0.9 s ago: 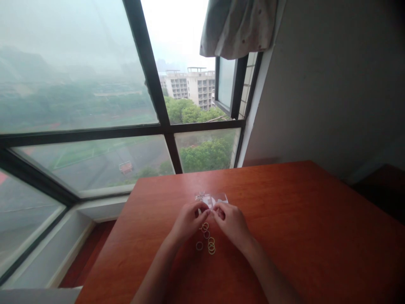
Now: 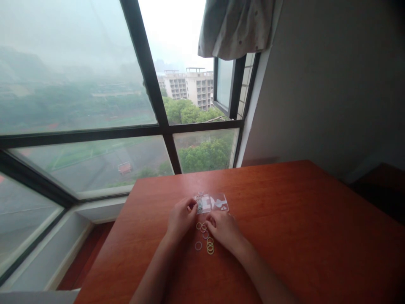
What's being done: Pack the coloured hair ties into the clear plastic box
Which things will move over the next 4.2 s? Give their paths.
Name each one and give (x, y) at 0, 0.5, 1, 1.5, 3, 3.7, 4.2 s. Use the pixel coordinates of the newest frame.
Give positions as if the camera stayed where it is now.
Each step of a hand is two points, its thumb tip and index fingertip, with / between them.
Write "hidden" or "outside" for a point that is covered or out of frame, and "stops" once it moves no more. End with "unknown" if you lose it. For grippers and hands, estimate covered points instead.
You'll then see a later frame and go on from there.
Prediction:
pale green hair tie: (204, 228) (204, 229) (208, 211) (208, 211) hidden hidden hidden
yellow-green hair tie: (199, 225) (199, 225) (199, 225) (199, 225) (199, 225) (199, 227) (209, 210)
left hand: (196, 206)/(196, 208) (196, 205)/(197, 208) (203, 209)/(205, 212) (206, 212)/(208, 215) (199, 197)/(199, 198) (194, 204)/(197, 205) (206, 209)/(208, 212)
right hand: (209, 222)/(209, 224) (209, 224)/(208, 225) (212, 213)/(211, 215) (212, 210)/(212, 213) (214, 213)/(211, 216) (202, 226)/(201, 226) (213, 209)/(213, 210)

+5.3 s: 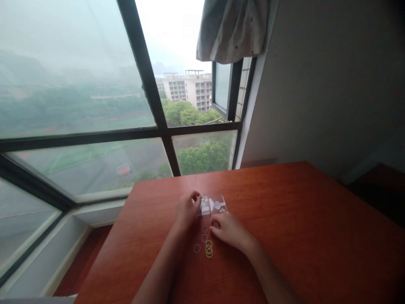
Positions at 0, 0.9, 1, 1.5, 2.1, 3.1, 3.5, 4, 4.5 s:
yellow hair tie: (209, 244) (209, 244) (209, 244) (209, 245) (210, 213) (203, 199) hidden hidden hidden
yellow hair tie: (209, 249) (209, 249) (209, 249) (209, 249) (209, 249) (209, 249) (209, 245) (210, 212) (202, 200)
left hand: (200, 198)/(200, 200) (196, 208)/(198, 210) (196, 208)/(198, 210) (196, 208)/(197, 210) (208, 215)/(211, 217) (196, 202)/(197, 203) (196, 207)/(198, 208) (207, 213)/(209, 215) (199, 202)/(199, 205)
right hand: (215, 227)/(211, 230) (213, 240)/(210, 244) (212, 241)/(209, 243) (212, 241)/(211, 245) (214, 213)/(214, 215) (213, 240)/(210, 240) (213, 240)/(211, 242) (214, 213)/(213, 214) (214, 222)/(212, 224)

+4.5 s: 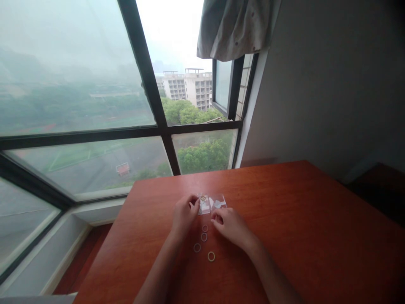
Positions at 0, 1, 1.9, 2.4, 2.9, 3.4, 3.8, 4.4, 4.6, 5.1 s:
yellow hair tie: (211, 256) (210, 243) (210, 211) (203, 199) (204, 198) hidden hidden hidden hidden hidden
lavender hair tie: (197, 247) (197, 247) (197, 247) (197, 247) (197, 247) (197, 247) (199, 249) (210, 212) (207, 210) hidden
left hand: (199, 202)/(199, 204) (196, 205)/(198, 206) (207, 213)/(209, 216) (200, 198)/(201, 200) (199, 196)/(199, 198) (193, 206)/(192, 200) (195, 209)/(195, 201) (209, 214)/(209, 218) (205, 211)/(207, 213) (198, 207)/(201, 207)
right hand: (215, 221)/(212, 223) (214, 240)/(211, 242) (215, 211)/(214, 213) (214, 214)/(212, 216) (213, 215)/(211, 217) (204, 237)/(200, 238) (201, 247)/(200, 247) (213, 211)/(213, 214) (214, 212)/(213, 215) (207, 235)/(204, 236)

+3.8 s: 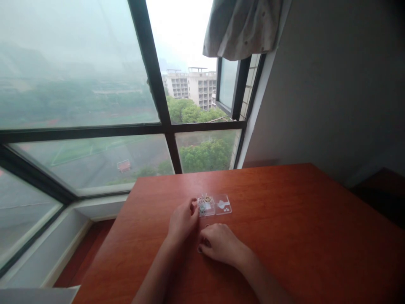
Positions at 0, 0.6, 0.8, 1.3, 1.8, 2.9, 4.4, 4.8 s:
lavender hair tie: (201, 248) (213, 211) (210, 210) hidden hidden hidden hidden hidden
lavender hair tie: (206, 236) (206, 236) (206, 236) (206, 236) (206, 236) (213, 211) hidden hidden
pink hair tie: (207, 228) (207, 228) (207, 228) (207, 228) (207, 228) (207, 228) (213, 210) hidden
left hand: (197, 208)/(197, 200) (211, 214)/(212, 217) (208, 210)/(209, 213) (201, 206)/(203, 206) (200, 207)/(203, 207) (211, 213)/(211, 216) (211, 212)/(212, 215) (205, 206)/(207, 208)
right hand: (203, 246)/(202, 246) (216, 211)/(215, 213) (216, 212)/(215, 214) (209, 234)/(206, 235) (210, 234)/(207, 236) (216, 210)/(215, 212) (217, 210)/(215, 212) (225, 207)/(222, 203)

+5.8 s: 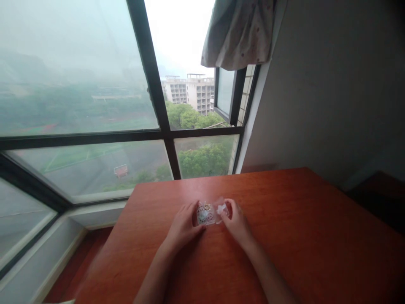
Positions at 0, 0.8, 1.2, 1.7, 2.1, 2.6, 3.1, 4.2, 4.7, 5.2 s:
clear plastic hinged box: (211, 214) (207, 215) (206, 214) (208, 217) (209, 216) (257, 198) (258, 201) (263, 204) stops
left hand: (202, 226)/(201, 201) (204, 226)/(206, 203) (200, 227)/(205, 206) (196, 215)/(201, 211) (197, 215)/(201, 212) (198, 214)/(202, 212) (198, 215)/(202, 213) (205, 220)/(205, 224) stops
right hand: (222, 211)/(222, 202) (209, 224)/(204, 210) (207, 225)/(204, 211) (211, 228)/(205, 210) (209, 224)/(203, 211) (255, 199)/(258, 185) (253, 201)/(253, 190) (212, 218)/(210, 221) stops

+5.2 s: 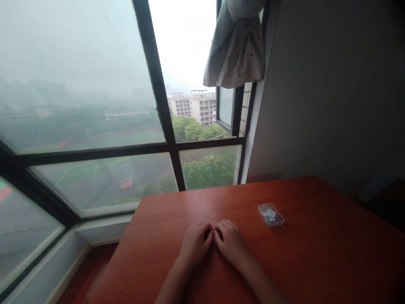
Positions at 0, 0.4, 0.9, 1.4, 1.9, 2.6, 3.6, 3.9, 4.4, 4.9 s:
clear plastic hinged box: (271, 215) (271, 215) (271, 215) (271, 215) (271, 215) (271, 215) (263, 213) (236, 216) (216, 228) (215, 231)
left hand: (211, 233)/(211, 237) (210, 232)/(211, 237) (208, 229)/(211, 223) (207, 229)/(211, 229) (208, 228)/(212, 225) (207, 228)/(211, 220) (208, 229)/(212, 229) (209, 228)/(210, 218) (219, 242)/(216, 217) (215, 244)/(209, 217)
right hand: (218, 232)/(216, 235) (218, 232)/(215, 234) (218, 232)/(212, 230) (219, 232)/(214, 219) (219, 232)/(212, 228) (219, 233)/(213, 232) (261, 215)/(263, 216) (238, 220)/(238, 212) (218, 232)/(216, 216) (226, 223)/(220, 212)

